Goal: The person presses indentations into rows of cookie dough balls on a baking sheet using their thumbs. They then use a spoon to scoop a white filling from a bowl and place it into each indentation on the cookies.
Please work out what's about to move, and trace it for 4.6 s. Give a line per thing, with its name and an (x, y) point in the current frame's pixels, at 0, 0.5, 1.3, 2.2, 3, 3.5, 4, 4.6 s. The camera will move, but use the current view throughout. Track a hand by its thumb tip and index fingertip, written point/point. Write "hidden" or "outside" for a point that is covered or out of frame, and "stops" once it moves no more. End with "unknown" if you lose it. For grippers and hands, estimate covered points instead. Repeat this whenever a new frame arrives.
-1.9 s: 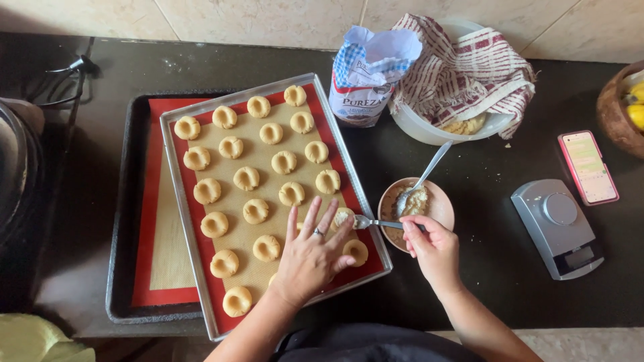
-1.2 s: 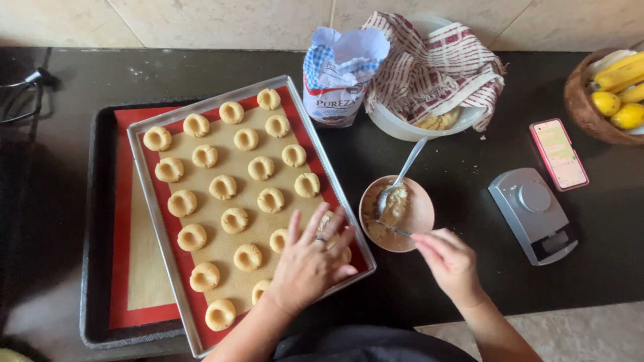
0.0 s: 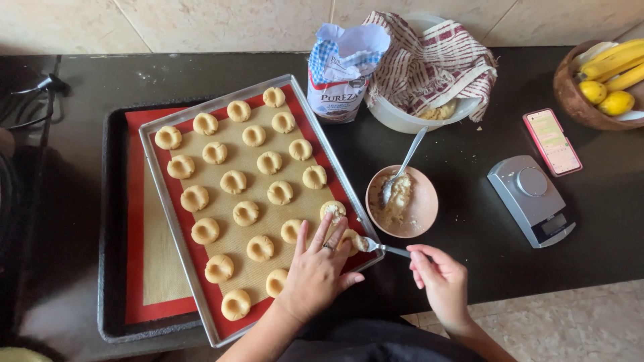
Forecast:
small dark-handled spoon: (392, 250) (382, 252) (432, 219) (426, 218) (406, 224) (321, 230) (332, 222) (431, 193)
left hand: (367, 278)/(348, 247) (367, 285)/(357, 241) (369, 279)/(364, 235) (382, 277)/(374, 231) (302, 251)/(285, 220) (313, 272)/(297, 235) (313, 272)/(298, 233) (310, 263)/(292, 225)
right hand: (414, 254)/(409, 249) (397, 257)/(394, 251) (453, 226)/(448, 223) (441, 228)/(436, 222) (434, 226)/(430, 222) (338, 225)/(335, 220) (354, 218)/(350, 211) (455, 204)/(450, 199)

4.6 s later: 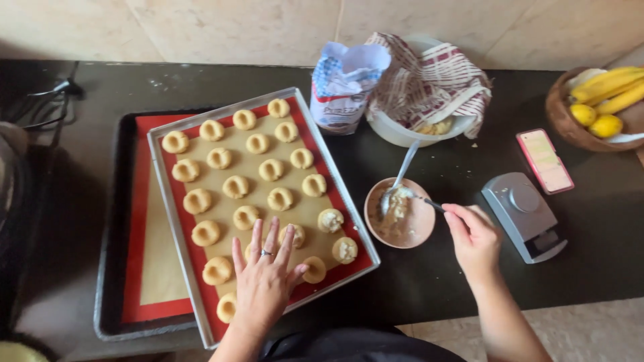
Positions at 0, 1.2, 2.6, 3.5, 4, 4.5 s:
small dark-handled spoon: (427, 201) (422, 243) (355, 268) (423, 237) (418, 243) (351, 267)
left hand: (307, 266)/(291, 228) (397, 297)/(393, 250) (333, 311)/(320, 271) (379, 295)/(381, 255) (387, 300)/(389, 259) (334, 312)/(321, 270)
right hand: (450, 212)/(445, 208) (448, 244)/(439, 240) (376, 270)/(374, 265) (440, 247)/(435, 240) (446, 245)/(438, 242) (371, 258)/(364, 257)

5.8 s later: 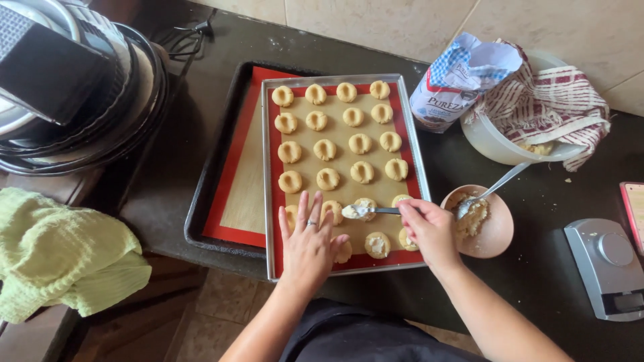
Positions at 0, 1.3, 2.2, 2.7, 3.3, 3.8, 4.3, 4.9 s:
small dark-handled spoon: (381, 210) (492, 246) (406, 222) (366, 215) (369, 217) (368, 218) (387, 248) (370, 252)
left hand: (348, 237)/(332, 211) (448, 289)/(452, 248) (333, 231)/(319, 194) (348, 252)/(336, 215) (343, 247)/(327, 212) (342, 245)/(324, 210) (354, 293)/(336, 247) (359, 289)/(339, 245)
right hand: (403, 206)/(399, 204) (505, 258)/(504, 251) (435, 220)/(429, 217) (382, 206)/(378, 205) (390, 211)/(384, 210) (385, 212)/(380, 210) (409, 247)/(403, 243) (388, 253)/(383, 249)

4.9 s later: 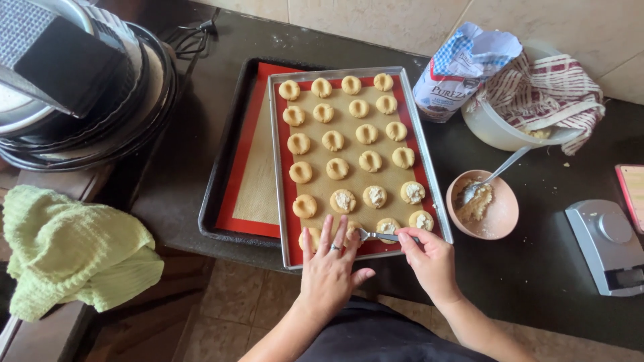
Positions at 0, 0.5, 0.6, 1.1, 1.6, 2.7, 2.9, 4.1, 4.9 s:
small dark-handled spoon: (384, 236) (395, 234) (432, 225) (522, 216) (508, 238) (384, 242) (388, 241) (371, 237) (374, 228)
left hand: (376, 272)/(355, 231) (366, 269)/(355, 232) (381, 262)/(369, 228) (468, 243)/(465, 191) (476, 251)/(466, 195) (368, 278)/(358, 235) (366, 274)/(356, 233) (332, 271)/(306, 236) (332, 270)/(316, 239)
right hand: (402, 236)/(398, 233) (416, 234)/(411, 231) (461, 231)/(455, 225) (533, 228)/(532, 221) (532, 240)/(521, 237) (403, 237)/(397, 235) (410, 240)/(404, 235) (396, 234)/(389, 232) (400, 234)/(397, 229)

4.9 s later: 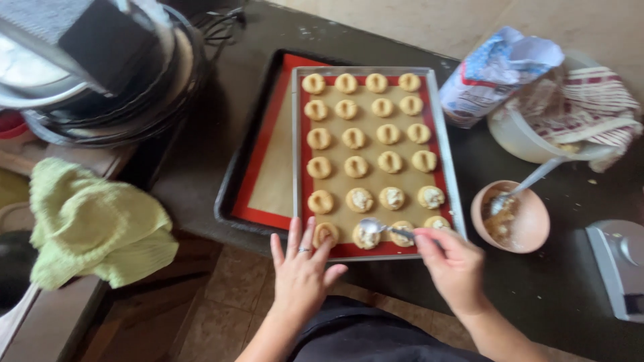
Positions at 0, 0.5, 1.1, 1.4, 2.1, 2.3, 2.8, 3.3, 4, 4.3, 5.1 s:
small dark-handled spoon: (394, 230) (543, 234) (519, 254) (513, 229) (360, 244) (362, 244) (362, 243) (369, 222) (353, 209) (347, 212) (384, 206)
left hand: (347, 268)/(332, 236) (451, 269)/(458, 242) (487, 292)/(480, 267) (457, 272)/(449, 250) (338, 282)/(334, 241) (336, 281)/(328, 240) (338, 281)/(320, 240) (339, 282)/(322, 241) (341, 244)/(325, 213) (343, 244)/(325, 212) (329, 242)/(315, 207)
right hand: (420, 238)/(418, 233) (558, 250)/(556, 243) (547, 261)/(538, 257) (547, 237)/(538, 231) (379, 235)/(372, 236) (381, 236)/(374, 236) (383, 236)/(375, 235) (392, 221)/(385, 217) (373, 202)/(368, 200) (359, 208)/(357, 206) (409, 209)/(403, 206)

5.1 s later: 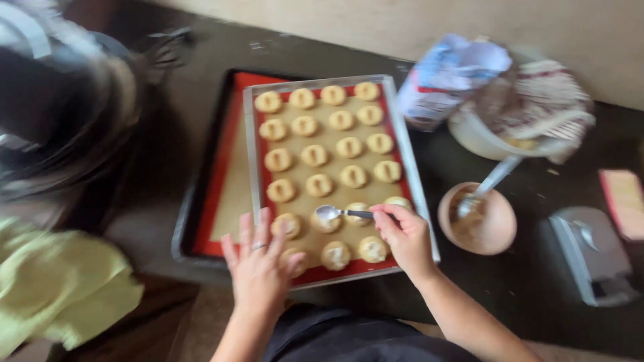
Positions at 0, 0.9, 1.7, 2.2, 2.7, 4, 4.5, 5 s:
small dark-handled spoon: (353, 213) (481, 245) (337, 221) (326, 222) (328, 223) (486, 226) (508, 230) (482, 252)
left hand: (302, 256)/(283, 223) (278, 247)/(261, 222) (296, 255)/(280, 218) (304, 263)/(292, 227) (297, 259)/(285, 225) (367, 285)/(360, 235) (447, 304)/(459, 261) (442, 299)/(452, 260)
right hand: (378, 214)/(372, 212) (505, 257)/(499, 252) (356, 215)/(353, 213) (345, 215)/(341, 216) (350, 215)/(345, 214) (511, 243)/(508, 238) (522, 249)/(520, 243) (494, 268)/(494, 259)

